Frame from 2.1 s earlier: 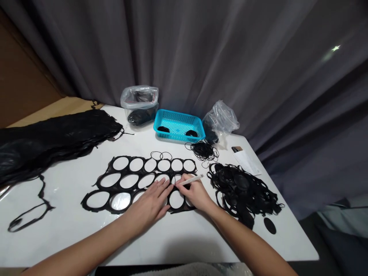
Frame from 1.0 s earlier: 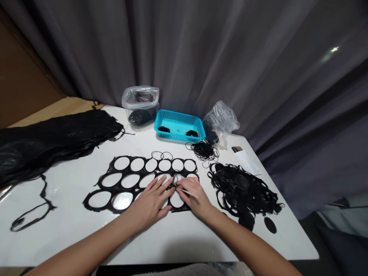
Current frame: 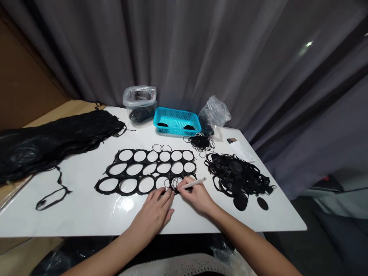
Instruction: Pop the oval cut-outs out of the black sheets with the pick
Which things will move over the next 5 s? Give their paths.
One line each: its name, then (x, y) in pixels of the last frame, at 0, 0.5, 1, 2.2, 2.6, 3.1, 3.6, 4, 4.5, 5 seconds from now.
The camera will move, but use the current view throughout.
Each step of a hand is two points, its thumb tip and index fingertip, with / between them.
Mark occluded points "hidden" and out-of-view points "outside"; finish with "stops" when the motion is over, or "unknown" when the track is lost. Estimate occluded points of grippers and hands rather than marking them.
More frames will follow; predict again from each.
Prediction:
white pick tool: (193, 184) (192, 186) (187, 198) (241, 147) (193, 160) (178, 184) (178, 186) (188, 149) (177, 167) (177, 169)
bunch of thin black rings: (177, 182) (176, 183) (176, 183) hidden (179, 166) (173, 176) (172, 171) (175, 156) (166, 168) (165, 167)
left hand: (170, 206)/(175, 194) (170, 206)/(177, 195) (170, 206)/(177, 195) (227, 190)/(236, 184) (176, 202)/(182, 202) (156, 207)/(162, 197) (154, 203)/(162, 200) (132, 179)/(145, 180) (160, 200)/(165, 185) (160, 197)/(165, 185)
right hand: (180, 188)/(179, 191) (179, 189)/(179, 192) (178, 195)/(175, 197) (242, 146)/(245, 142) (184, 166)/(189, 168) (164, 190)/(168, 194) (175, 175)/(171, 176) (177, 151)/(182, 153) (164, 172)/(167, 175) (164, 173)/(168, 177)

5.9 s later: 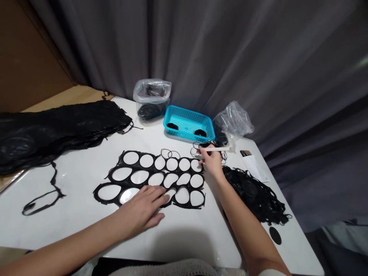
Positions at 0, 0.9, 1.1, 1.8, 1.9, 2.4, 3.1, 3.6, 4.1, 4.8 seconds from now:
white pick tool: (215, 150) (184, 166) (176, 174) (209, 143) (211, 141) (216, 142) (218, 142) (235, 144) (241, 139) (205, 149)
black sheet with oval holes: (152, 179) (152, 179) (152, 179) (153, 180) (154, 180) (155, 182) (158, 181) stops
bunch of thin black rings: (197, 152) (172, 163) (175, 163) (190, 150) (191, 149) (197, 147) (198, 145) (212, 147) (223, 145) (186, 159)
left hand: (162, 209)/(171, 197) (167, 187)/(169, 173) (167, 187)/(168, 174) (167, 183)/(169, 173) (167, 179)/(168, 172) (144, 179)/(150, 175) (189, 158)/(188, 146) (183, 159)/(185, 147) (176, 159)/(178, 154) (183, 160)/(187, 140)
right hand: (199, 147)/(201, 150) (172, 168)/(174, 172) (170, 173)/(170, 176) (191, 143)/(197, 147) (191, 143)/(197, 146) (202, 138)/(206, 140) (203, 140)/(209, 142) (218, 141)/(226, 145) (224, 136)/(230, 142) (194, 153)/(199, 154)

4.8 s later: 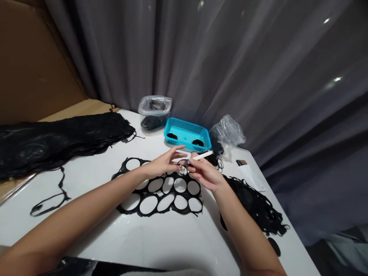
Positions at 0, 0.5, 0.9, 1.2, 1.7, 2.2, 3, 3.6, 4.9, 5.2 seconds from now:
white pick tool: (201, 156) (187, 155) (160, 166) (158, 166) (151, 181) (155, 151) (140, 180) (195, 138) (157, 177) (154, 184)
black sheet with oval holes: (159, 186) (156, 188) (150, 190) (150, 190) (150, 190) (150, 190) (150, 190) (159, 190) (154, 187) (153, 186)
bunch of thin black rings: (184, 166) (175, 160) (156, 164) (155, 164) (152, 164) (145, 167) (135, 167) (179, 143) (146, 184) (144, 183)
left hand: (182, 166)/(186, 148) (151, 173)/(155, 166) (145, 193)/(148, 182) (144, 193)/(148, 182) (144, 192)/(146, 181) (137, 190)/(137, 176) (135, 191)/(134, 177) (136, 188)/(133, 175) (135, 209)/(140, 194) (135, 212)/(140, 195)
right hand: (191, 159)/(196, 161) (174, 158)/(180, 160) (149, 172)/(149, 174) (148, 174)/(148, 175) (150, 171)/(150, 173) (141, 161)/(147, 162) (133, 181)/(130, 181) (180, 139)/(183, 142) (145, 185)/(151, 185) (141, 191)/(143, 193)

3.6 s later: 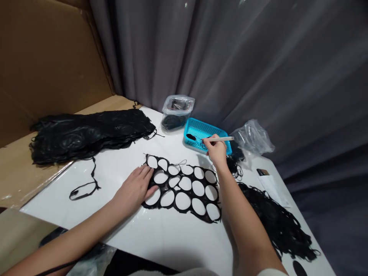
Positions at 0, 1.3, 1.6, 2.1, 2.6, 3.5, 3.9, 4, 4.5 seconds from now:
white pick tool: (220, 140) (180, 176) (175, 181) (184, 164) (161, 172) (163, 170) (183, 150) (181, 157) (154, 185)
black sheet with oval holes: (181, 189) (176, 185) (174, 184) (174, 186) (175, 188) (174, 190) (174, 192) (175, 192) (177, 190)
bunch of thin black rings: (202, 143) (169, 181) (166, 180) (185, 153) (152, 174) (155, 161) (164, 158) (164, 167) (148, 188)
left hand: (158, 184)/(154, 170) (157, 204)/(161, 190) (158, 207)/(161, 191) (157, 205)/(161, 192) (151, 205)/(154, 191) (150, 205)/(153, 193) (137, 190)/(139, 179) (139, 201)/(144, 191) (140, 226)/(144, 213)
right hand: (204, 139)/(206, 143) (169, 182)/(175, 183) (163, 186)/(165, 189) (183, 161)/(183, 165) (150, 179)/(155, 182) (162, 163)/(162, 166) (168, 154)/(173, 155) (165, 160)/(170, 161) (141, 196)/(144, 198)

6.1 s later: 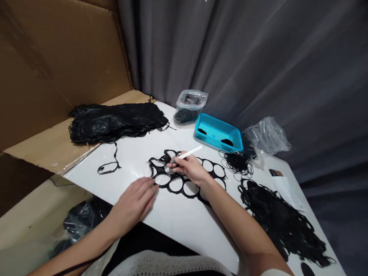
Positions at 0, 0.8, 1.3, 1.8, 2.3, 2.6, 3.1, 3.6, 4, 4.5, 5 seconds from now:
white pick tool: (187, 154) (171, 197) (181, 172) (177, 180) (189, 148) (210, 147) (205, 169) (194, 187) (190, 189) (226, 163) (232, 179)
bunch of thin black rings: (172, 166) (169, 169) (169, 167) (167, 169) (186, 140) (193, 155) (189, 172) (188, 176) (185, 178) (215, 155) (215, 182)
left hand: (152, 195)/(159, 187) (157, 200)/(165, 190) (157, 200)/(163, 190) (157, 200)/(163, 189) (157, 199)/(163, 189) (158, 197)/(164, 188) (167, 202)/(174, 194) (167, 203)/(174, 194) (167, 204)/(176, 194) (167, 203)/(174, 194) (172, 198)/(176, 196)
right hand: (174, 159)/(179, 161) (162, 192)/(158, 196) (169, 176)/(171, 179) (164, 184)/(166, 187) (185, 150)/(181, 154) (194, 149)/(200, 153) (193, 173)/(199, 176) (179, 189)/(182, 193) (178, 189)/(179, 194) (215, 156)/(213, 163) (219, 179)/(220, 181)

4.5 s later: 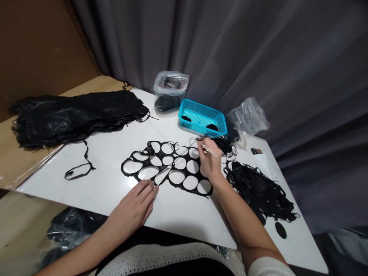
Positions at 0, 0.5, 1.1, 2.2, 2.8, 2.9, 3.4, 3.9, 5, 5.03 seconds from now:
white pick tool: (209, 150) (216, 166) (237, 142) (263, 126) (253, 128) (255, 131) (259, 124) (257, 126) (237, 133) (233, 133)
bunch of thin black rings: (198, 143) (200, 171) (207, 149) (227, 130) (223, 133) (225, 133) (221, 126) (221, 127) (207, 140) (208, 140)
left hand: (153, 200)/(160, 189) (156, 195)/(161, 191) (212, 160)/(220, 135) (233, 132)/(229, 114) (229, 134)/(226, 117) (225, 134)/(224, 116) (215, 118)/(213, 109) (214, 118)/(213, 108) (207, 132)/(213, 126) (205, 131)/(210, 125)
right hand: (198, 145)/(197, 152) (204, 167)/(205, 169) (222, 155)/(222, 156) (245, 126)/(244, 134) (243, 132)/(239, 139) (244, 135)/(239, 141) (251, 122)/(245, 127) (245, 124)/(244, 128) (220, 139)/(223, 142) (218, 136)/(222, 139)

